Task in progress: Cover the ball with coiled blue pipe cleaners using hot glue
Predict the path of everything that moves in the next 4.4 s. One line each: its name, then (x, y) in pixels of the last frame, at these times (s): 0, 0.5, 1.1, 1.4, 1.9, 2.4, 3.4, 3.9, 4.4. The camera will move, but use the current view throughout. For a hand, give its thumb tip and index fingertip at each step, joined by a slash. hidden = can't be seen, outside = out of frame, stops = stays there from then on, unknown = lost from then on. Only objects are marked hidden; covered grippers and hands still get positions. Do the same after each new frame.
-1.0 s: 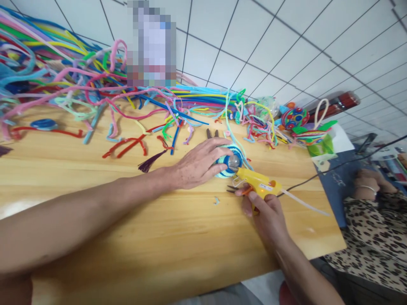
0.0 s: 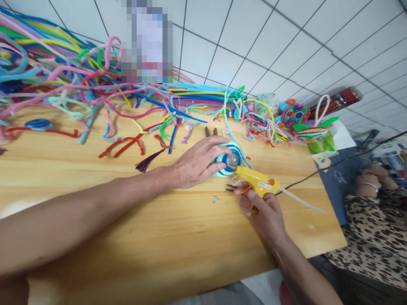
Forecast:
yellow hot glue gun: (257, 182) (258, 182) (259, 180) (262, 180) (260, 178) (262, 176) (262, 171) (262, 168) (264, 164)
right hand: (248, 189)/(241, 189) (249, 189)/(242, 190) (247, 185)/(242, 188) (251, 187)/(244, 189) (250, 184)/(243, 186) (254, 182)/(246, 189) (259, 179)/(250, 186) (258, 177)/(252, 183) (259, 173)/(253, 179)

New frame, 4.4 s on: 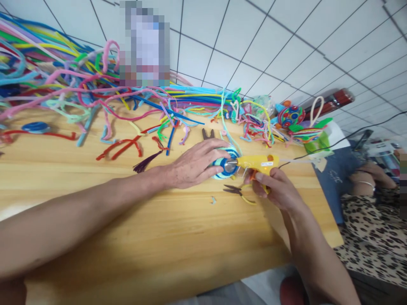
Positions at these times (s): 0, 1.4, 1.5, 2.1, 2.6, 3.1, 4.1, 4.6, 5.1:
yellow hot glue gun: (259, 164) (261, 165) (265, 166) (283, 167) (298, 169) stops

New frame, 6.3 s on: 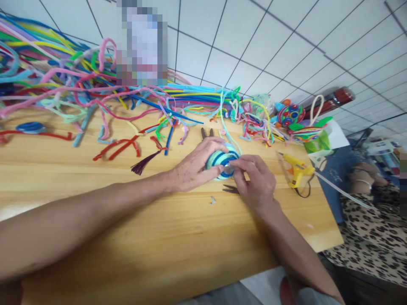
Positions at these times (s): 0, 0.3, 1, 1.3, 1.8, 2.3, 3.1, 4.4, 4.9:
right hand: (238, 166)/(229, 164) (237, 166)/(229, 165) (237, 167)/(228, 163) (235, 168)/(228, 163) (229, 172)/(227, 160) (227, 172)/(226, 161) (226, 173)/(225, 162) (225, 172)/(229, 163) (224, 180)/(229, 165)

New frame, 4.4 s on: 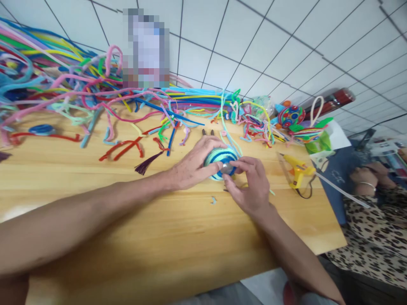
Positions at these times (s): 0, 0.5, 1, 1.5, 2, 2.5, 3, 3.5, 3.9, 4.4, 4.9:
left hand: (221, 165)/(228, 151) (221, 167)/(228, 152) (220, 167)/(226, 152) (221, 167)/(225, 152) (224, 174)/(229, 154) (224, 174)/(231, 155) (223, 174)/(228, 154) (218, 172)/(229, 154) (221, 176)/(230, 157) stops
right hand: (226, 172)/(229, 164) (225, 180)/(229, 165) (224, 178)/(229, 165) (223, 177)/(228, 166) (227, 179)/(226, 169) (226, 181)/(226, 170) (225, 181)/(227, 169) (222, 182)/(225, 169) stops

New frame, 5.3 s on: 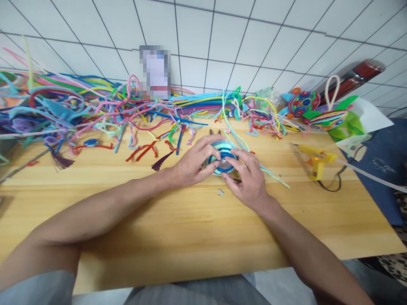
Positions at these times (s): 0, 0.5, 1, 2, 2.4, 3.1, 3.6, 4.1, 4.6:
left hand: (218, 164)/(219, 161) (216, 166)/(214, 159) (219, 159)/(224, 141) (223, 161)/(231, 144) (223, 160)/(228, 144) (226, 164)/(227, 147) (210, 136)/(208, 141) (211, 132)/(210, 142) (220, 145)/(218, 150)
right hand: (224, 173)/(224, 158) (223, 172)/(223, 158) (223, 173)/(221, 159) (227, 173)/(223, 160) (225, 173)/(226, 155) (225, 174)/(224, 157) (225, 173)/(230, 153) (224, 171)/(227, 151) (223, 171)/(226, 151)

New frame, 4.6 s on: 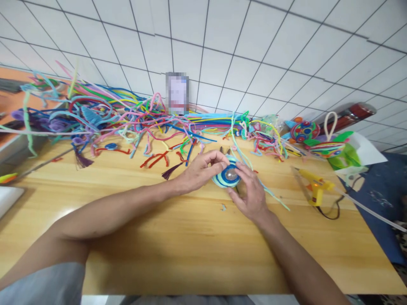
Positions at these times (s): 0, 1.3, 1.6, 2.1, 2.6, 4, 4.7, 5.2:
yellow hot glue gun: (317, 186) (317, 186) (317, 186) (317, 186) (312, 179) (265, 194) (268, 194) (271, 196)
left hand: (230, 165)/(227, 168) (231, 173)/(234, 172) (228, 167)/(236, 156) (229, 172)/(229, 160) (229, 170)/(229, 159) (229, 170)/(232, 159) (230, 170)/(233, 160) (232, 180)/(232, 163)
right hand: (228, 187)/(234, 170) (228, 185)/(237, 167) (228, 186)/(236, 167) (317, 201)/(328, 198) (303, 181)/(302, 185) (253, 199)/(249, 194) (255, 197)/(253, 193) (257, 200)/(255, 193)

